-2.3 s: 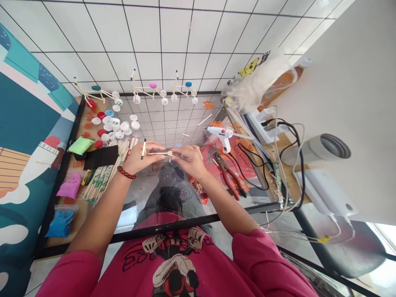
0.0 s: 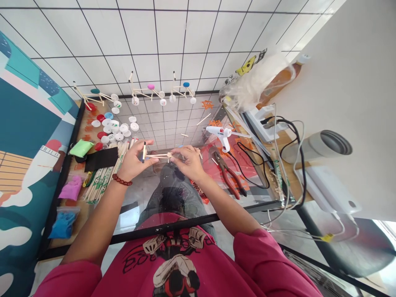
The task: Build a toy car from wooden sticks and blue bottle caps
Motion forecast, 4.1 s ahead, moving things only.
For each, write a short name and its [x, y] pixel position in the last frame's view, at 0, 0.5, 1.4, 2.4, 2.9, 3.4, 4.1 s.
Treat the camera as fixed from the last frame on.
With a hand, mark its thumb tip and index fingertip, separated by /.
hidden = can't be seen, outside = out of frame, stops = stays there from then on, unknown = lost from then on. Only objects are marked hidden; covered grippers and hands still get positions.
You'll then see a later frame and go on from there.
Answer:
left hand: [158, 159]/[154, 144] [152, 163]/[144, 145] [151, 160]/[147, 145] [151, 161]/[149, 148] [150, 160]/[152, 151] [150, 159]/[154, 160] [150, 158]/[154, 159]
right hand: [169, 158]/[169, 154] [166, 160]/[167, 155] [172, 169]/[173, 148] [173, 164]/[172, 157] [173, 164]/[172, 159] [170, 163]/[173, 162] [169, 160]/[167, 162]

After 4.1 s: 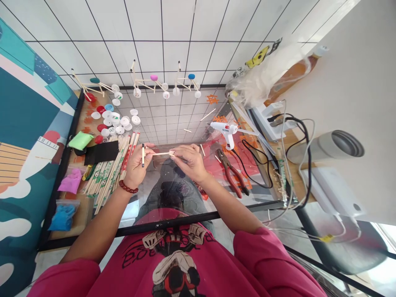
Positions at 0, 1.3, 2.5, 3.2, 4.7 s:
white hot glue gun: [225, 130] [225, 130] [225, 129] [214, 139] [193, 154]
left hand: [152, 153]/[155, 155] [154, 153]/[154, 145] [152, 154]/[149, 142] stops
right hand: [171, 156]/[169, 157] [171, 158]/[172, 150] [225, 141]/[232, 138] [206, 148]/[206, 146] [190, 161]/[192, 161]

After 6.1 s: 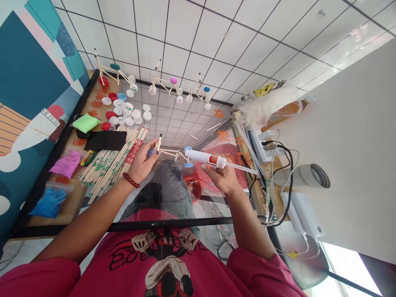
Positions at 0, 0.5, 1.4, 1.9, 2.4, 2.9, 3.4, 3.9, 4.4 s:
white hot glue gun: [207, 159] [209, 159] [208, 161] [213, 159] [227, 138] [228, 142] stops
right hand: [199, 165]/[201, 166] [200, 164]/[201, 164] [201, 167]/[201, 165] [209, 164]/[203, 166] [221, 141]/[222, 138] [223, 155]/[230, 152] [182, 159]/[187, 156] [181, 159]/[184, 156] [183, 164]/[186, 147]

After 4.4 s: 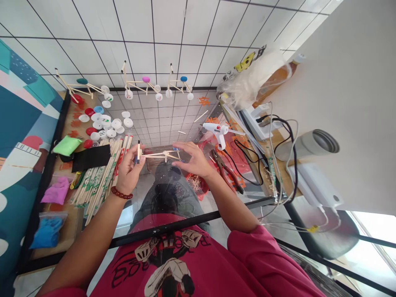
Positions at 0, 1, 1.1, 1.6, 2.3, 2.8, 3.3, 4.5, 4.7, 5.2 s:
left hand: [145, 157]/[142, 144] [152, 169]/[137, 139] [152, 166]/[140, 141] [149, 168]/[144, 144] [152, 168]/[146, 145] [148, 160]/[147, 147] unknown
right hand: [172, 165]/[171, 147] [179, 166]/[176, 140] [179, 167]/[176, 140] [179, 168]/[175, 140] [179, 172]/[174, 144] [176, 173]/[172, 144] [172, 167]/[169, 148] [170, 162]/[170, 158] [170, 162]/[170, 158] [174, 160]/[175, 154]

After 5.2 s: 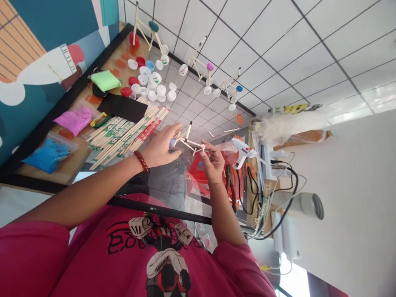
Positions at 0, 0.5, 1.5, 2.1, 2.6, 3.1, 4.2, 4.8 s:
wooden stick toy car with blue cap wheels: [190, 145] [189, 146] [192, 146] [190, 142] [190, 144] [192, 145] [194, 136] [195, 137]
left hand: [179, 152]/[186, 126] [177, 150]/[184, 127] [174, 157]/[182, 119] [175, 150]/[180, 119] [175, 153]/[178, 116] [177, 158]/[178, 112] [182, 140]/[184, 127] [177, 145]/[179, 119]
right hand: [200, 153]/[202, 147] [197, 153]/[199, 146] [198, 169]/[213, 136] [197, 166]/[211, 135] [197, 169]/[214, 134] [201, 170]/[216, 133] [198, 158]/[213, 131] [201, 161]/[216, 132]

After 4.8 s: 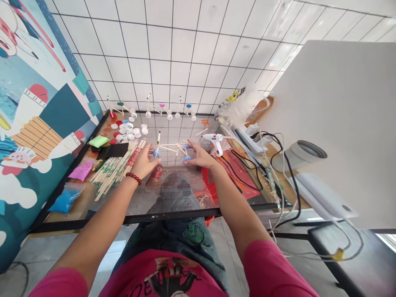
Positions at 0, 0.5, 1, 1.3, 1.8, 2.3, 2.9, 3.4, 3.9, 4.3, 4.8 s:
left hand: [160, 159]/[154, 142] [162, 160]/[153, 142] [161, 161]/[153, 143] [161, 165]/[148, 142] [134, 202]/[152, 189] unknown
right hand: [185, 164]/[187, 139] [187, 164]/[187, 139] [187, 165]/[187, 139] [187, 162]/[189, 138] [154, 199]/[155, 208] [105, 254]/[111, 242] [134, 216]/[137, 218] stops

